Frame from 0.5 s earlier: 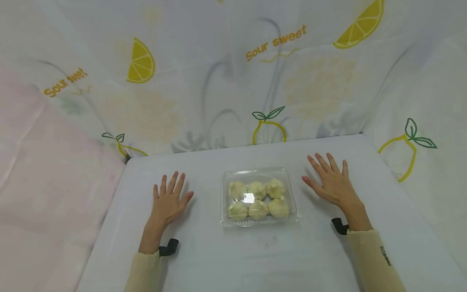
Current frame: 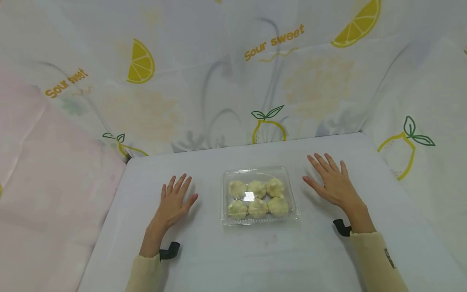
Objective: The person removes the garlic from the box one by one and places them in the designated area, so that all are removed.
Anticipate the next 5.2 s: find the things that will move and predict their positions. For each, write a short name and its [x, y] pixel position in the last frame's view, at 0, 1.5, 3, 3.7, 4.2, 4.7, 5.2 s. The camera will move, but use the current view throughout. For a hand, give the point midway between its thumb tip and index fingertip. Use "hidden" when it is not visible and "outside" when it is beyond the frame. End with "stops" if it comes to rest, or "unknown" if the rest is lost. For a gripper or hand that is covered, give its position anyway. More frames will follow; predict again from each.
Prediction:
left hand: [187, 187] [206, 203] [212, 212] [214, 214] stops
right hand: [302, 168] [297, 181] [290, 198] stops

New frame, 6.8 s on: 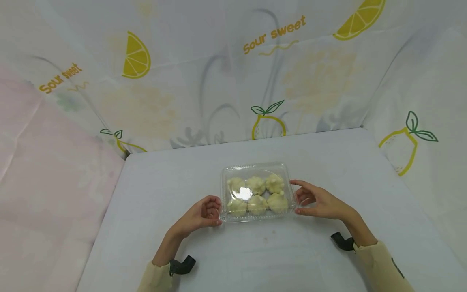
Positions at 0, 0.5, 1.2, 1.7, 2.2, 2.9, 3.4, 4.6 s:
left hand: [215, 215] [216, 214] [216, 205] [215, 203] [215, 199] [210, 178] [208, 163] [211, 160]

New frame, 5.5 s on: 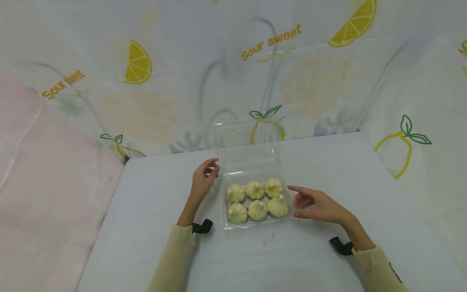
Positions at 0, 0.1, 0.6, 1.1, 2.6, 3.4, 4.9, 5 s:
left hand: [212, 164] [212, 164] [212, 166] [212, 166] [213, 171] [212, 176] [220, 215] [220, 216]

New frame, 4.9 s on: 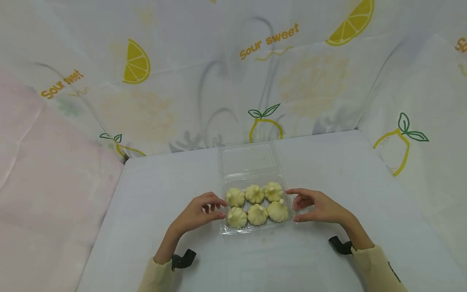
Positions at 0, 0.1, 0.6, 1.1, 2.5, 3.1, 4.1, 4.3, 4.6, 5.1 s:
white garlic bulb: [236, 217] [236, 217] [236, 217] [238, 217] [234, 211] [219, 205] [206, 200] stops
left hand: [219, 213] [220, 215] [223, 219] [226, 220] [219, 207] [203, 199] [194, 192] [196, 192] stops

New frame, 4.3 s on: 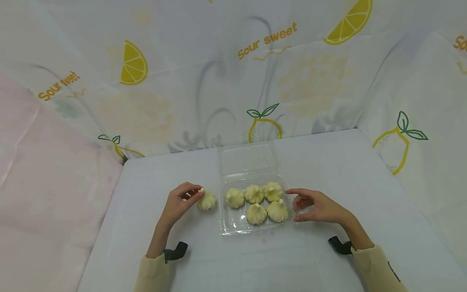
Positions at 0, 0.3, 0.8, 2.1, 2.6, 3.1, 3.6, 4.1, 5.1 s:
left hand: [196, 193] [197, 194] [198, 193] [212, 199] [228, 206] [241, 206] [246, 206] [249, 207] [255, 215]

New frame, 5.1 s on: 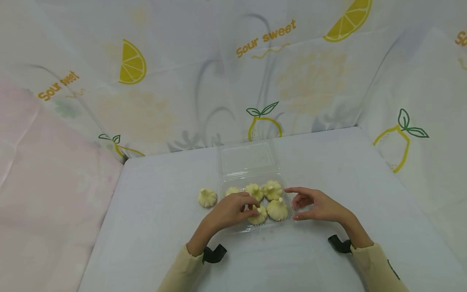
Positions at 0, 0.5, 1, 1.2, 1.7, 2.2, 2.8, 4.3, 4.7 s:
white garlic bulb: [258, 214] [253, 215] [252, 215] [250, 213] [245, 211] [238, 205] [220, 200] [186, 195] hidden
left hand: [254, 214] [253, 212] [249, 209] [246, 208] [240, 207] [229, 203] [209, 198] [174, 190] unknown

